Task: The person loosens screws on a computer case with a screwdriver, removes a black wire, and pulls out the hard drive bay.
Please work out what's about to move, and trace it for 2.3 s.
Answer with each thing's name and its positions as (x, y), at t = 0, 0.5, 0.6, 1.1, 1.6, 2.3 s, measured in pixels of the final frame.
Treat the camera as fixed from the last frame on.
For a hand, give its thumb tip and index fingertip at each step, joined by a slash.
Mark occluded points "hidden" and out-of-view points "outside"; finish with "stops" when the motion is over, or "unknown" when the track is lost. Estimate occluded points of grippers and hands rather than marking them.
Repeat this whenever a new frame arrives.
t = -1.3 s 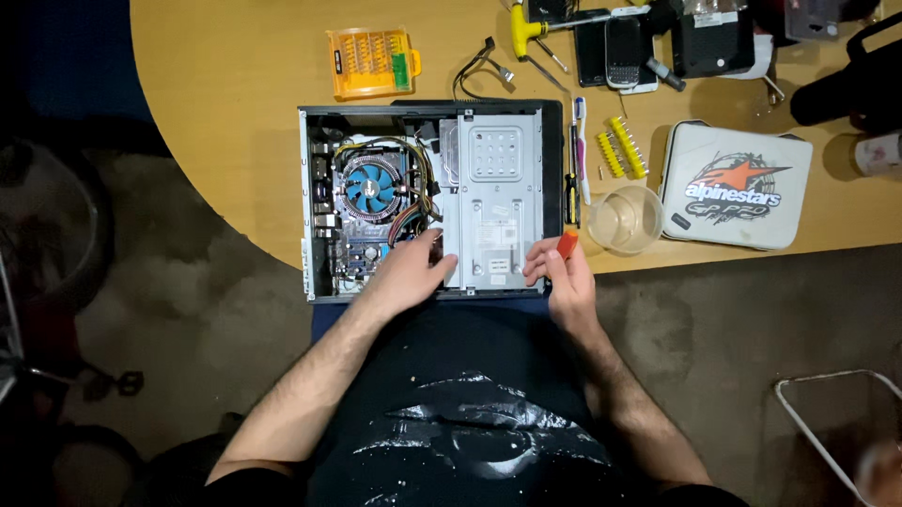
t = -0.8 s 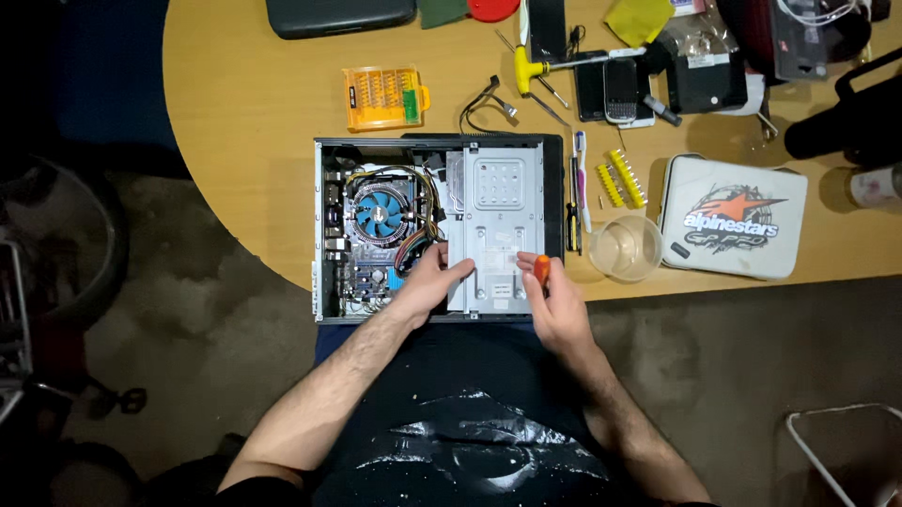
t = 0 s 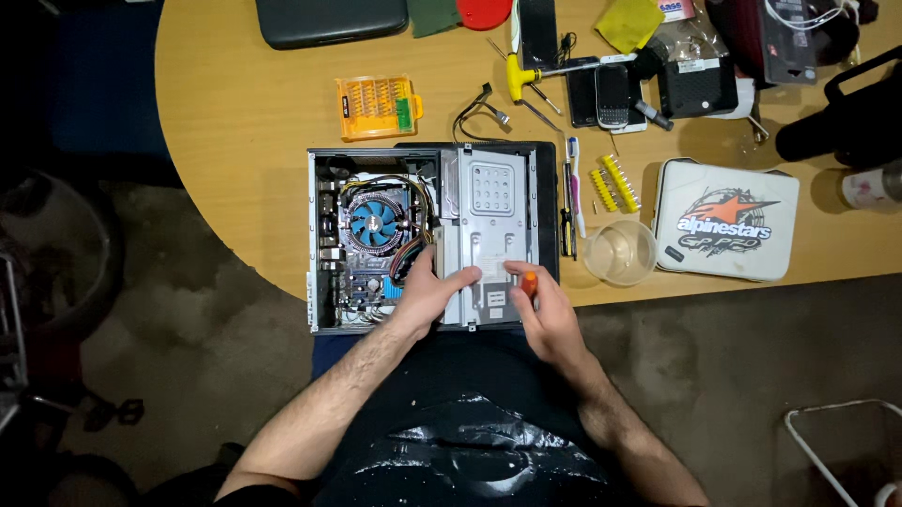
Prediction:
orange-handled screwdriver: (530, 284) (542, 277) (545, 275) (576, 272) (578, 274) (544, 287)
silver metal drive bay: (488, 235) (487, 234) (492, 234) (528, 235) (529, 236) (496, 232)
left hand: (491, 263)/(436, 244) (482, 276)/(457, 242) (481, 287)/(468, 243) (511, 296)/(488, 241) (521, 282)/(499, 239) (503, 278)/(468, 242)
right hand: (516, 285)/(508, 267) (516, 280)/(515, 255) (501, 289)/(518, 247) (536, 289)/(549, 265) (535, 291)/(563, 286) (505, 294)/(524, 290)

